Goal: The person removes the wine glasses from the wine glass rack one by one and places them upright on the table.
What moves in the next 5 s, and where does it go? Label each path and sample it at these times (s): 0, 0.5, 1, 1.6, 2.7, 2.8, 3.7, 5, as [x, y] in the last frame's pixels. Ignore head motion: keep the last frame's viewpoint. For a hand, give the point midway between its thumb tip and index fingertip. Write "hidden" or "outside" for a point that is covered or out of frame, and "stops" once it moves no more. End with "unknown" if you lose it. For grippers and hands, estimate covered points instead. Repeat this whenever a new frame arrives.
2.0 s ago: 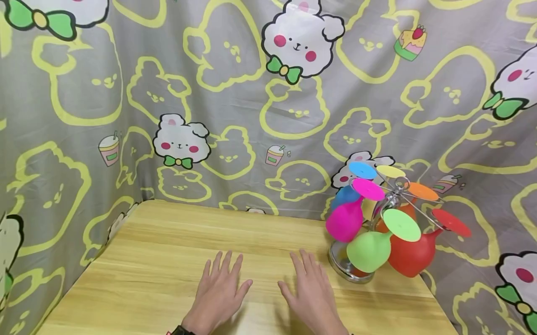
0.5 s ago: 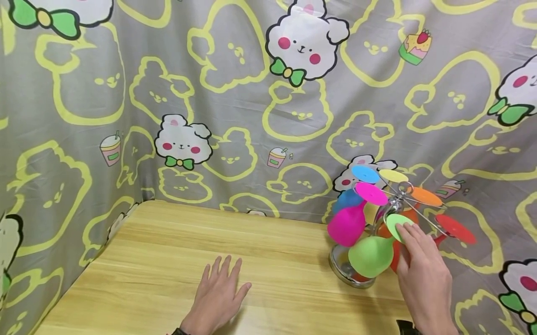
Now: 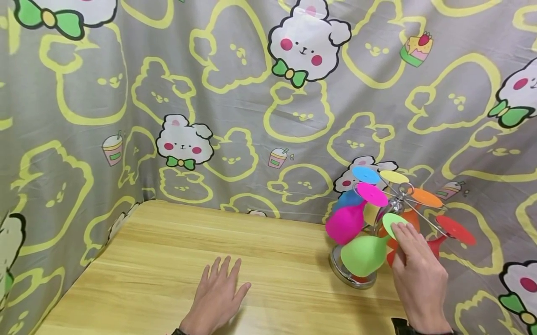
green plastic wine glass: [369, 251] [371, 242] [386, 241] [394, 263] [299, 267] [291, 268] [272, 268] [217, 240]
left hand: [250, 274] [250, 275] [249, 276] [249, 276] [266, 273] [270, 273] [273, 283] [223, 257]
right hand: [404, 234] [407, 218] [423, 216] [465, 252] [306, 287] [296, 288] [270, 293] [321, 294]

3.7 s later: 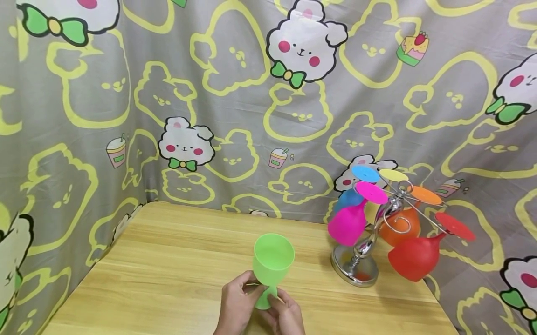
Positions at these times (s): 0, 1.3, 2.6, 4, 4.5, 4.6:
green plastic wine glass: [273, 266] [219, 239] [160, 232] [151, 224] stops
left hand: [274, 281] [225, 256] [166, 248] [158, 240] [185, 261] [197, 264]
right hand: [272, 291] [322, 292] [327, 304] [324, 305] [316, 300] [314, 299]

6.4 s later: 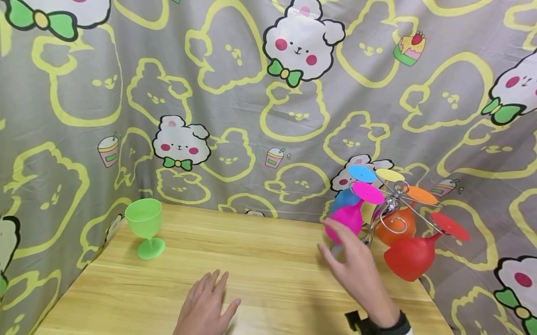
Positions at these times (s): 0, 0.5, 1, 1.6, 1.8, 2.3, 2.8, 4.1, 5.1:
magenta plastic wine glass: [349, 218] [347, 220] [347, 221] [344, 223] [343, 223] [336, 217] [343, 209] [335, 239] [290, 264]
right hand: [326, 233] [362, 199] [371, 197] [372, 197] [370, 196] [361, 188] [369, 182] [373, 207] [321, 267]

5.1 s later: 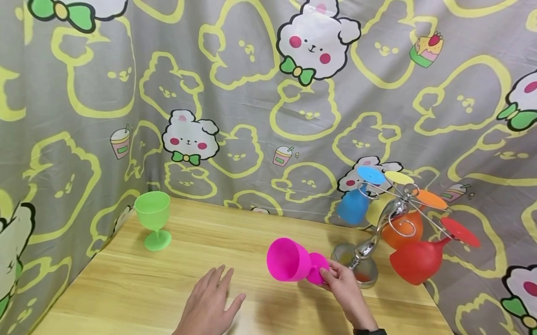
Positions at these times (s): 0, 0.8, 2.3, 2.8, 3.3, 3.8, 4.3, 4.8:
magenta plastic wine glass: [294, 262] [295, 267] [272, 271] [270, 269] [247, 256] [214, 241] [201, 237] [196, 230]
left hand: [243, 283] [250, 281] [275, 285] [274, 283] [251, 274] [218, 258] [206, 253] [202, 247]
right hand: [326, 267] [303, 290] [272, 293] [272, 293] [288, 289] [307, 296] [313, 305] [316, 306]

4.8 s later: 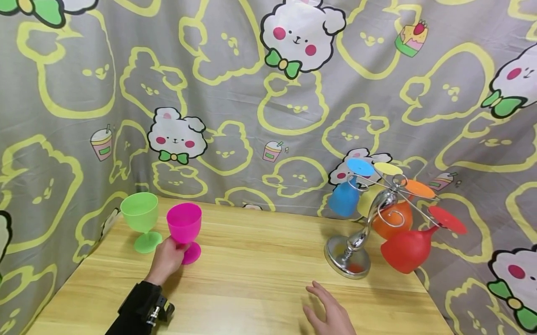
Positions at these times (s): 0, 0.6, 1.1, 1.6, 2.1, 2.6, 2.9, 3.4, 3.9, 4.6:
magenta plastic wine glass: [185, 230] [181, 219] stops
left hand: [193, 247] [187, 234] [185, 233] [180, 238] [195, 259] [238, 285] [245, 290] stops
right hand: [309, 300] [304, 304] [305, 306] [306, 304] [305, 296] [299, 285] [296, 286] [313, 276] [391, 239] [459, 221]

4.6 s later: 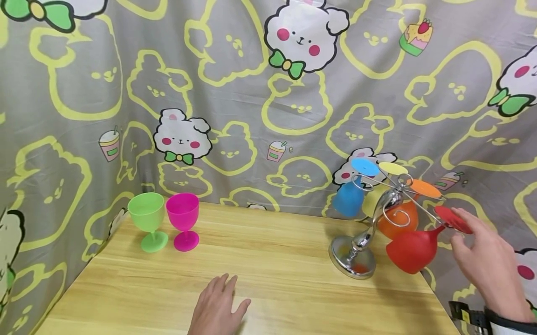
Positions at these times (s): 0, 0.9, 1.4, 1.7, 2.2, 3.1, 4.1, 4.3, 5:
red plastic wine glass: [419, 247] [415, 252] [403, 235] [403, 222] [412, 222] [418, 252] [320, 255] [301, 253] [282, 255]
left hand: [249, 291] [251, 292] [251, 293] [251, 293] [252, 294] [252, 294] [258, 294] [259, 292] [264, 277]
right hand: [466, 221] [460, 225] [445, 206] [450, 196] [464, 198] [483, 245] [345, 274] [322, 273] [286, 278]

